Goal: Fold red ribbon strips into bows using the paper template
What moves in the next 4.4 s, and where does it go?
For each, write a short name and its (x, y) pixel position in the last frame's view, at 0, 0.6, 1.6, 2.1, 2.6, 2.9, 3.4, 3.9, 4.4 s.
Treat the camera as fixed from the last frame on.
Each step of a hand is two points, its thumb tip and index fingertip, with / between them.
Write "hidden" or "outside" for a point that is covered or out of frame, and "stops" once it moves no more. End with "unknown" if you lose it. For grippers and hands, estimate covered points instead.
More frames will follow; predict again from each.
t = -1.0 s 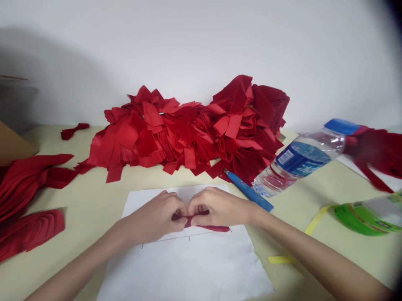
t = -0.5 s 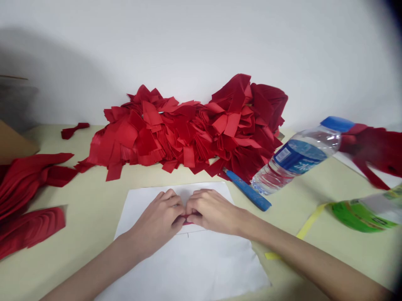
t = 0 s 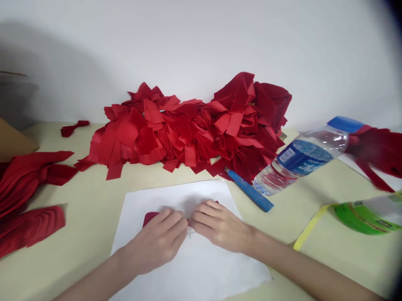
red ribbon folded into a bow: (188, 222) (189, 221) (182, 211) (174, 213) (181, 213) (181, 211) (186, 217) (188, 224) (189, 228)
left hand: (179, 229)/(182, 233) (183, 221)/(183, 228) (183, 212)/(182, 215) (172, 212)/(176, 215) (182, 210)/(187, 210) (182, 209)/(187, 210) (187, 216)/(188, 216) (191, 222)/(188, 224) (191, 227)/(189, 228)
right hand: (196, 224)/(195, 227) (191, 228)/(196, 223) (235, 175)/(230, 172) (236, 183)/(235, 190) (220, 193)/(218, 200) (204, 200)/(198, 212) (196, 215)/(200, 206) (195, 221)/(200, 208) (195, 227)/(195, 208)

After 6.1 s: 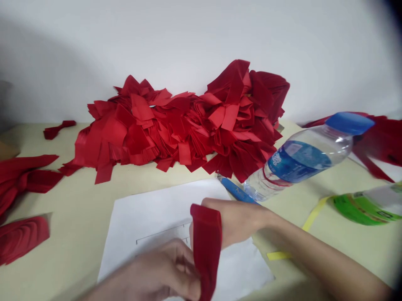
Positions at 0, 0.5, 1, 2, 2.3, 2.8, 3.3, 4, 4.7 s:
red ribbon folded into a bow: (206, 272) (192, 248) (209, 269) (174, 225) (178, 222) (176, 229) (175, 225) (176, 219) (172, 219)
clear water bottle with blue cap and label: (300, 160) (303, 164) (302, 165) (303, 170) (303, 170) (300, 171) stops
left hand: (207, 300)/(204, 297) (197, 250)/(194, 255) outside (176, 217)/(175, 225) (180, 212)/(179, 225) (181, 220)/(181, 225) (182, 217)/(184, 219) (178, 219)/(178, 224) (175, 206)/(176, 213)
right hand: (206, 253)/(205, 255) (201, 245)/(205, 265) (209, 251)/(196, 256) (199, 211)/(207, 221) (204, 220)/(218, 225) (198, 241)/(204, 248) (192, 212)/(187, 212) (188, 203)/(187, 204) (188, 224)/(198, 241)

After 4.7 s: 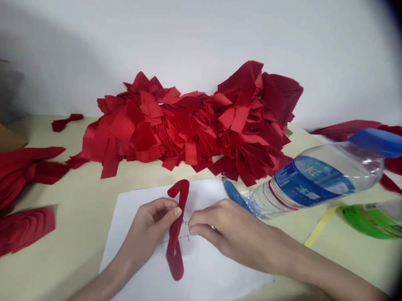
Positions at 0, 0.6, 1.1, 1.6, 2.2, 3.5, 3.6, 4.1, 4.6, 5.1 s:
red ribbon folded into a bow: (178, 219) (186, 235) (182, 231) (222, 276) (187, 222) (187, 221) (187, 216) (183, 218) (179, 219) (174, 214)
blue utility knife: (236, 196) (236, 196) (236, 196) (236, 196) (236, 196) (236, 196) (236, 196) (236, 196) (234, 212) (227, 203)
left hand: (182, 206)/(181, 214) (188, 232)/(196, 236) (182, 224)/(186, 228) (212, 294)/(214, 290) (190, 214)/(191, 222) (187, 212)/(189, 216) (186, 210)/(192, 213) (186, 211)/(191, 223) (184, 206)/(187, 220) (177, 199)/(182, 209)
right hand: (196, 226)/(205, 243) (206, 223)/(208, 237) (224, 232)/(225, 244) (211, 241)/(203, 262) (207, 221)/(208, 235) (188, 218)/(192, 220) (188, 213)/(197, 218) (192, 213)/(191, 215) (217, 187)/(222, 184) (211, 187)/(209, 178)

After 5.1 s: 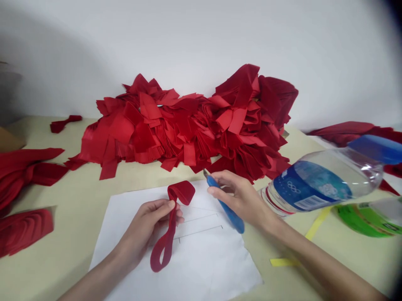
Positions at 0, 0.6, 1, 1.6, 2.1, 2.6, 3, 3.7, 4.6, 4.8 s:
red ribbon folded into a bow: (173, 215) (171, 215) (172, 220) (170, 218) (175, 206) (186, 219) (189, 221) (185, 215) (180, 228) (187, 250)
blue utility knife: (225, 203) (208, 215) (211, 213) (213, 211) (229, 193) (234, 192) stops
clear water bottle with blue cap and label: (317, 182) (313, 183) (324, 187) stops
left hand: (176, 200)/(181, 210) (177, 200)/(177, 217) (177, 206)/(171, 222) (175, 202)/(174, 217) (175, 195)/(184, 200) (188, 216)/(191, 214) (190, 218)/(197, 207) (186, 214)/(189, 209) (187, 218)/(188, 218) (197, 247)/(206, 228)
right hand: (209, 188)/(207, 179) (196, 223)/(194, 214) (195, 218)/(195, 216) (197, 215)/(195, 210) (201, 205)/(202, 206) (193, 208)/(193, 216) (195, 210)/(194, 219) (189, 211)/(192, 220) (203, 193)/(195, 183) (198, 221)/(176, 217)

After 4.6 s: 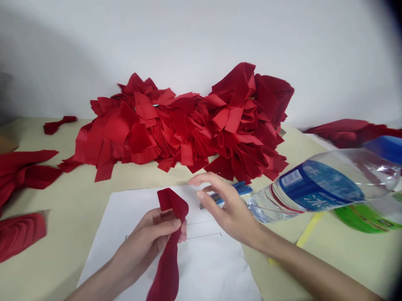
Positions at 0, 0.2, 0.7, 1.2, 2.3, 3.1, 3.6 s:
red ribbon folded into a bow: (177, 229) (183, 251) (182, 236) (182, 230) (179, 203) (182, 197) (180, 198)
left hand: (183, 218)/(184, 219) (193, 249)/(202, 229) (179, 229)/(190, 232) (167, 238)/(174, 241) (149, 209)/(157, 204) (144, 203)/(152, 196) (144, 202)/(153, 194)
right hand: (199, 193)/(191, 183) (194, 221)/(171, 218) (194, 229)/(194, 230) (199, 227)/(203, 225) (215, 192)/(213, 184) (217, 186)/(223, 186) (214, 189)/(218, 189)

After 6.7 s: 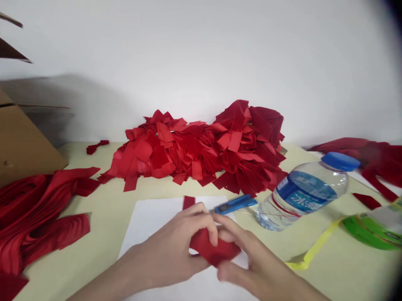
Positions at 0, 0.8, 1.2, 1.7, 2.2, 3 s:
red ribbon strip: (210, 246) (214, 235) (217, 236) (207, 243) (210, 254) (204, 218)
left hand: (211, 257)/(215, 247) (138, 227)/(135, 230) (178, 231)/(182, 234) (201, 285)/(212, 268) (185, 251)/(194, 253) (169, 218)/(166, 219)
right hand: (221, 268)/(213, 226) (290, 238)/(289, 240) (263, 236)/(258, 227) (197, 299)/(190, 249) (226, 265)/(222, 257) (244, 211)/(240, 205)

